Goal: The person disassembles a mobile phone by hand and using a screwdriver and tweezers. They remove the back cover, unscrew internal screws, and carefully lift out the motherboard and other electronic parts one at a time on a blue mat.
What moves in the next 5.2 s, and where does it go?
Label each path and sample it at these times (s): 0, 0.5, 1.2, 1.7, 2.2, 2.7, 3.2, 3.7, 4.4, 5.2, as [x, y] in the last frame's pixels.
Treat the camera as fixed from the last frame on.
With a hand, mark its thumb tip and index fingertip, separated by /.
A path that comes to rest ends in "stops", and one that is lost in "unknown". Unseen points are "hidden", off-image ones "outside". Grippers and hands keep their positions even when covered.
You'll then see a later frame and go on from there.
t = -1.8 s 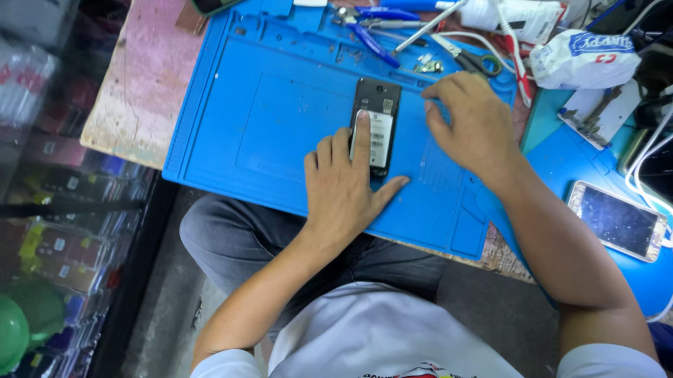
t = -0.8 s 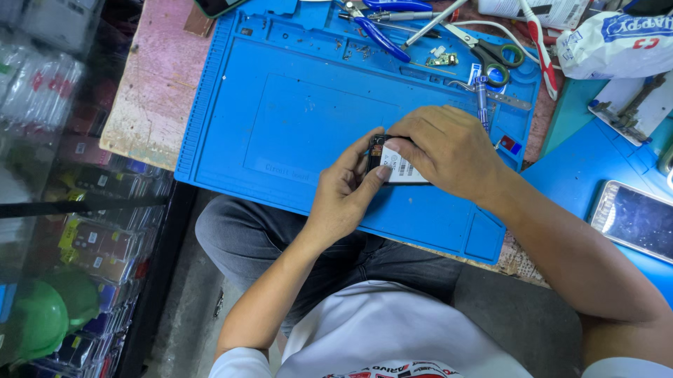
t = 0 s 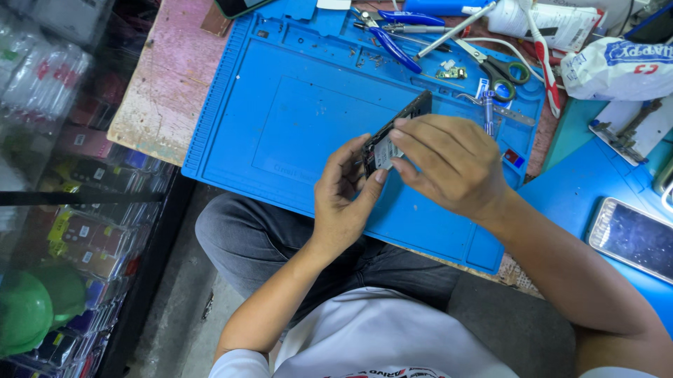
black phone with white label: [394, 134] [405, 143] [403, 142] [387, 171] [396, 187] [396, 194] [395, 192] [396, 191] [411, 205] [425, 195]
blue precision screwdriver: [489, 110] hidden hidden hidden [495, 108] [438, 157] [438, 155] [439, 155] hidden hidden
left hand: [380, 175]/[364, 137] [353, 155]/[344, 120] [344, 152]/[340, 120] [385, 206]/[368, 145] [397, 216]/[383, 160] [390, 224]/[387, 171] [392, 223]/[386, 170] [392, 222]/[389, 169] [415, 185]/[415, 169] [438, 181]/[436, 156]
right hand: [394, 156]/[396, 134] [487, 99]/[456, 92] [455, 114]/[461, 95] [461, 122]/[467, 108] [487, 120]/[511, 80] [428, 169]/[438, 136] [426, 167]/[437, 136] [426, 167]/[439, 140] [410, 169]/[419, 142] unknown

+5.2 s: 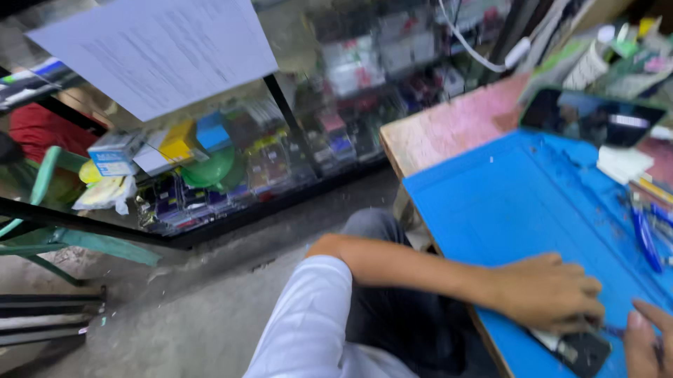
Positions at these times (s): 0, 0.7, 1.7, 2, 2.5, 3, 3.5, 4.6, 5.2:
black phone with white label: [563, 338] [560, 317] [559, 309] [545, 296] [544, 301] [537, 284] [533, 284] [537, 288] [531, 285]
blue precision screwdriver: hidden [626, 306] hidden hidden hidden [669, 323] [659, 324] stops
left hand: [587, 339]/[602, 319] [572, 308]/[584, 303] [575, 304]/[579, 298] [609, 258]/[605, 248] [550, 323]/[599, 283] [535, 305]/[582, 299] [536, 304]/[583, 302] [543, 310]/[585, 302] [592, 327]/[612, 298]

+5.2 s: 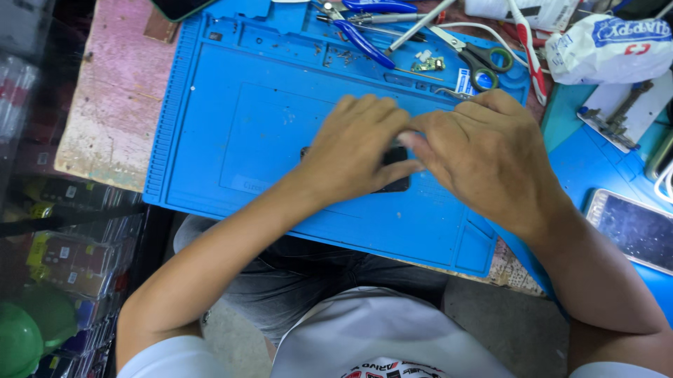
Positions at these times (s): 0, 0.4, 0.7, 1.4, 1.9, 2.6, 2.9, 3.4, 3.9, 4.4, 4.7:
black phone with white label: [360, 170] [363, 171] [363, 172] [362, 173] [361, 165] [354, 160] [346, 161] stops
blue precision screwdriver: [435, 137] [436, 137] [432, 135] [434, 145] [414, 153] [404, 152] [400, 151] [392, 151] [386, 156] stops
left hand: [414, 171]/[404, 133] [379, 205]/[377, 145] [379, 207]/[375, 146] [365, 208]/[369, 134] [361, 196]/[355, 141] [360, 191]/[358, 136] [382, 167]/[374, 158] [355, 194]/[351, 136] [356, 194]/[350, 134] [358, 195]/[351, 140] [359, 197]/[352, 122]
right hand: [420, 140]/[421, 124] [428, 135]/[422, 108] [426, 141]/[423, 112] [423, 145]/[434, 138] [402, 156]/[423, 152] [376, 161]/[374, 131] [371, 160]/[360, 124] [382, 157]/[373, 123] [383, 154]/[375, 126] [387, 152]/[372, 130] [381, 161]/[364, 122]

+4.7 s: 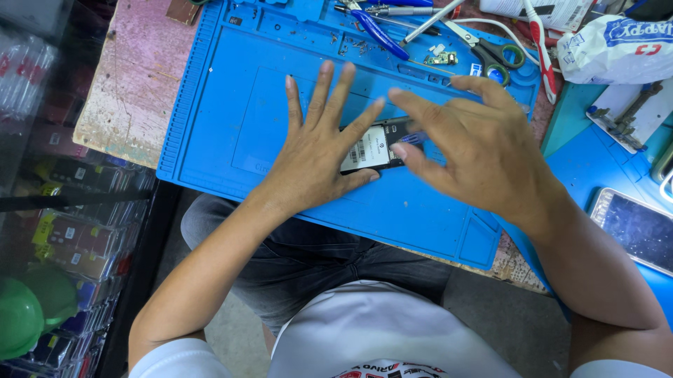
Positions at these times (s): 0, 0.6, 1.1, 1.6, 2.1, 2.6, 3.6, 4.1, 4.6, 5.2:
black phone with white label: [371, 147] [371, 144] [380, 146] [381, 146] [377, 147] [376, 146] [372, 148] [373, 144] [358, 139] [373, 120]
blue precision screwdriver: [414, 138] [415, 135] [449, 133] [459, 121] [462, 119] [436, 149] [418, 159] [434, 153] hidden hidden
left hand: [376, 183]/[375, 106] [387, 186]/[365, 83] [388, 157]/[390, 147] [389, 146]/[381, 143] [352, 59]/[340, 50] [389, 133]/[369, 99] [385, 156]/[374, 112] [386, 155]/[379, 116] [409, 176]/[409, 157] [399, 155]/[400, 133]
right hand: [406, 144]/[394, 101] [411, 143]/[404, 108] [438, 142]/[454, 130] [450, 126]/[470, 115] [447, 124]/[468, 116] [425, 156]/[442, 141] [428, 171]/[437, 163] [429, 161]/[444, 148] [402, 165]/[400, 139] [400, 150]/[399, 115]

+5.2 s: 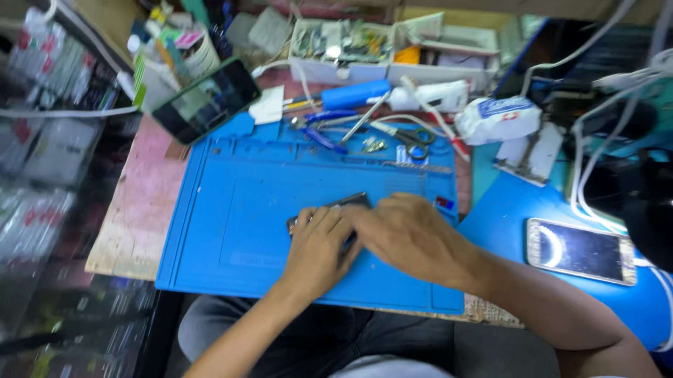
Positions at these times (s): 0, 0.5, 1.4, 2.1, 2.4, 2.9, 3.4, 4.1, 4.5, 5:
black phone with white label: [330, 217] [327, 209] [332, 219] [333, 221] [328, 224] [334, 226] [332, 222] [354, 222] [342, 226] [333, 210]
left hand: [361, 239]/[357, 222] [362, 234]/[355, 216] [345, 244]/[334, 194] [355, 246]/[352, 224] [357, 240]/[353, 231] [331, 179]/[329, 165] [373, 236]/[372, 227] [362, 242]/[364, 202] [350, 250]/[345, 200] [367, 239]/[370, 218]
right hand: [357, 235]/[349, 210] [361, 235]/[348, 204] [365, 229]/[349, 204] [391, 219]/[397, 212] [387, 222]/[394, 213] [385, 223]/[392, 216] [381, 228]/[383, 213] [376, 223]/[373, 201] [380, 221]/[369, 201] [370, 226]/[362, 199]

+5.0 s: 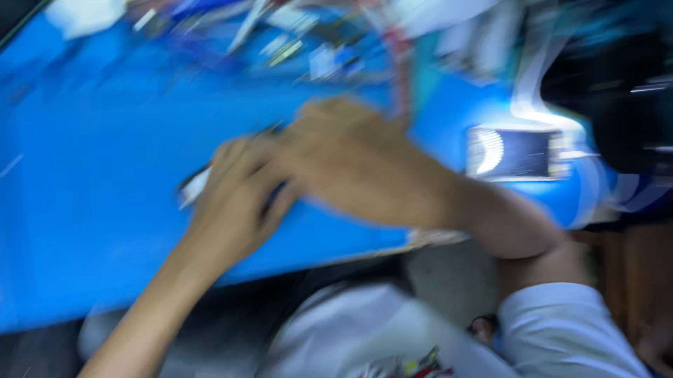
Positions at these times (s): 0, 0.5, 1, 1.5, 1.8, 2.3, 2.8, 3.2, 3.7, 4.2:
black phone with white label: [233, 168] [263, 178] [259, 173] [240, 185] [229, 197] [244, 181] [245, 174] [241, 176] [205, 171] [193, 166]
blue precision screwdriver: hidden hidden [317, 158] [309, 166] [303, 171] [320, 156] [322, 147] [320, 148] [318, 87] hidden
left hand: [297, 188]/[293, 161] [299, 191]/[285, 148] [284, 194]/[257, 138] [315, 181]/[305, 146] [318, 177]/[286, 151] [255, 213]/[205, 161] [249, 216]/[207, 169] [232, 207]/[209, 181] [137, 163]/[160, 186] [118, 165]/[103, 135]
right hand: [289, 185]/[265, 151] [283, 181]/[273, 162] [318, 162]/[315, 144] [291, 182]/[270, 150] [299, 159]/[282, 133] [320, 152]/[292, 121] [327, 152]/[304, 126] [324, 150]/[308, 123] [325, 87]/[311, 61] [264, 179]/[235, 146]

